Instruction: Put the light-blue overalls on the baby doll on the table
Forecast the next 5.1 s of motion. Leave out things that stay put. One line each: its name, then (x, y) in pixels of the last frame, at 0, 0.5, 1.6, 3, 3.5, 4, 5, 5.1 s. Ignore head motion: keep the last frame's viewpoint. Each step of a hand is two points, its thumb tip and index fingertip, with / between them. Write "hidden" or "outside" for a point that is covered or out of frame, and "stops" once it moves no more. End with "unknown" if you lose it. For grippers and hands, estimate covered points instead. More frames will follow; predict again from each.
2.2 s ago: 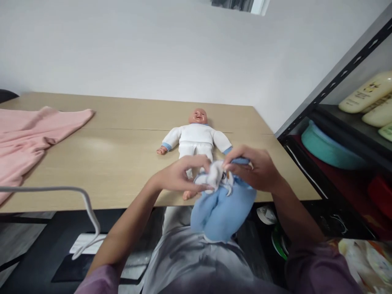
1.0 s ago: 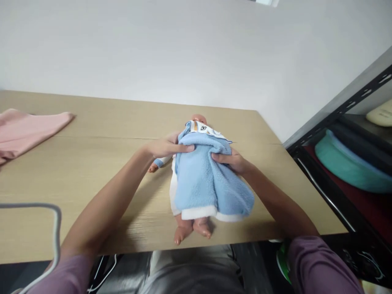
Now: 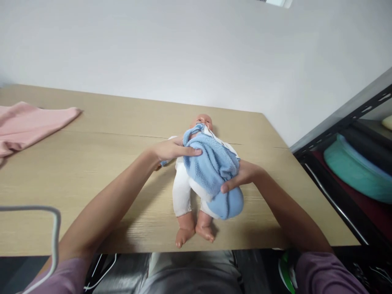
light-blue overalls: (212, 167) (212, 165) (217, 222) (199, 236) (196, 230) (194, 225) (192, 215) (191, 214)
left hand: (205, 155)/(201, 155) (200, 156)/(199, 160) (200, 201)/(195, 193) (180, 219)/(179, 210) (177, 217)/(176, 199) (178, 212)/(177, 197) (179, 207)/(176, 192) (179, 207)/(176, 192)
right hand: (221, 195)/(204, 167) (216, 169)/(205, 154) (208, 203)/(206, 205) (187, 223)/(189, 203) (193, 219)/(190, 197) (194, 219)/(192, 194) (191, 207)/(190, 184) (190, 207)/(190, 186)

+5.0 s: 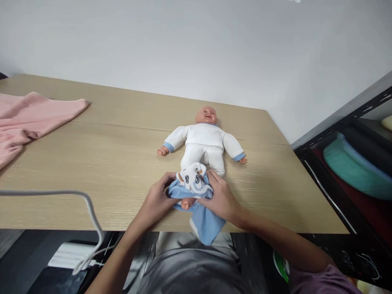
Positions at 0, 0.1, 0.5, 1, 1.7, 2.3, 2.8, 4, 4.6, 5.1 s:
light-blue overalls: (197, 201) (197, 201) (196, 200) (198, 188) (203, 185) (205, 189) (210, 183) (214, 182) (213, 175) (215, 173)
left hand: (186, 194)/(183, 181) (186, 194)/(183, 181) (182, 192)/(183, 182) (184, 184)/(181, 187) (175, 168)/(177, 169) (217, 182)/(218, 180) (203, 180)/(202, 176) (197, 187)/(210, 178) (199, 182)/(211, 177) (210, 180)/(217, 175)
right hand: (196, 195)/(196, 174) (196, 195)/(195, 176) (196, 196)/(196, 173) (198, 187)/(197, 183) (217, 182)/(211, 173) unknown

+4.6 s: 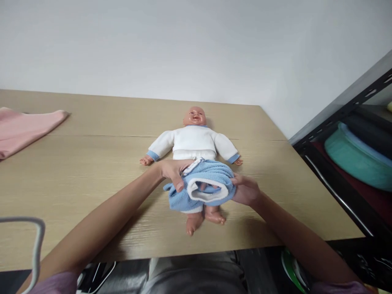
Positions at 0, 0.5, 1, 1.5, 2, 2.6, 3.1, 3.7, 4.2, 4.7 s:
light-blue overalls: (201, 186) (204, 183) (210, 203) (211, 209) (216, 208) (212, 204) (210, 199) (209, 191) (205, 193) (203, 182)
left hand: (181, 198)/(199, 188) (195, 194)/(207, 184) (212, 199)/(217, 184) (206, 201)/(211, 193) (207, 200)/(211, 193) (216, 201)/(218, 187) (217, 201)/(219, 182) (209, 194)/(211, 183) (187, 195)/(190, 183) (186, 166)/(185, 165)
right hand: (226, 180)/(210, 185) (217, 180)/(215, 167) (215, 214)/(216, 191) (213, 224)/(222, 207) (230, 222)/(231, 209) (224, 209)/(226, 198) (226, 206)/(235, 190) (230, 201)/(227, 188) (232, 185)/(228, 181) (220, 164)/(221, 162)

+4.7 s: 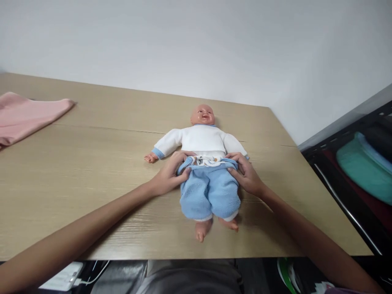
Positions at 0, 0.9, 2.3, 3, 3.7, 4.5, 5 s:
light-blue overalls: (209, 185) (206, 177) (204, 176) (204, 171) (208, 169) stops
left hand: (192, 167)/(192, 166) (185, 153)/(183, 155) (189, 149)/(188, 152) (186, 149)/(186, 150) (190, 148)/(190, 142) (182, 148)/(184, 148) (185, 145)/(182, 150)
right hand: (228, 167)/(228, 165) (225, 155)/(223, 155) (223, 153)/(224, 157) (227, 158)/(225, 157) unknown

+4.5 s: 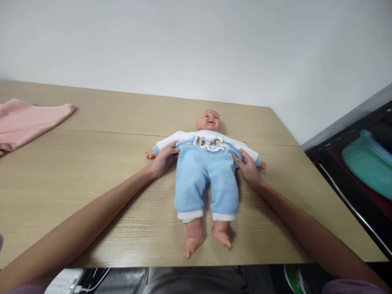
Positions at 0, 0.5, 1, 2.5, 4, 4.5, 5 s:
light-blue overalls: (208, 173) (208, 173) (207, 174) (206, 181) (204, 178) stops
left hand: (182, 150)/(184, 150) (185, 147)/(182, 152) (181, 142)/(180, 148) (166, 149)/(168, 147) (187, 129)/(185, 136) unknown
right hand: (232, 154)/(232, 157) (237, 151)/(236, 153) (230, 152)/(234, 154) (192, 137)/(176, 135) (205, 126)/(208, 133) (208, 126)/(211, 133) (208, 131)/(210, 136)

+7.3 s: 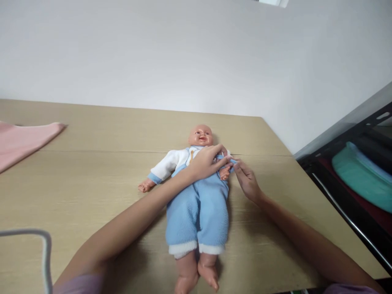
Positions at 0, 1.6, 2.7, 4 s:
left hand: (231, 159)/(225, 159) (210, 150)/(211, 148) (226, 159)/(225, 157) (237, 175)/(237, 160)
right hand: (233, 165)/(225, 168) (223, 152)/(219, 157) (248, 160)/(249, 149) (241, 172)/(244, 158)

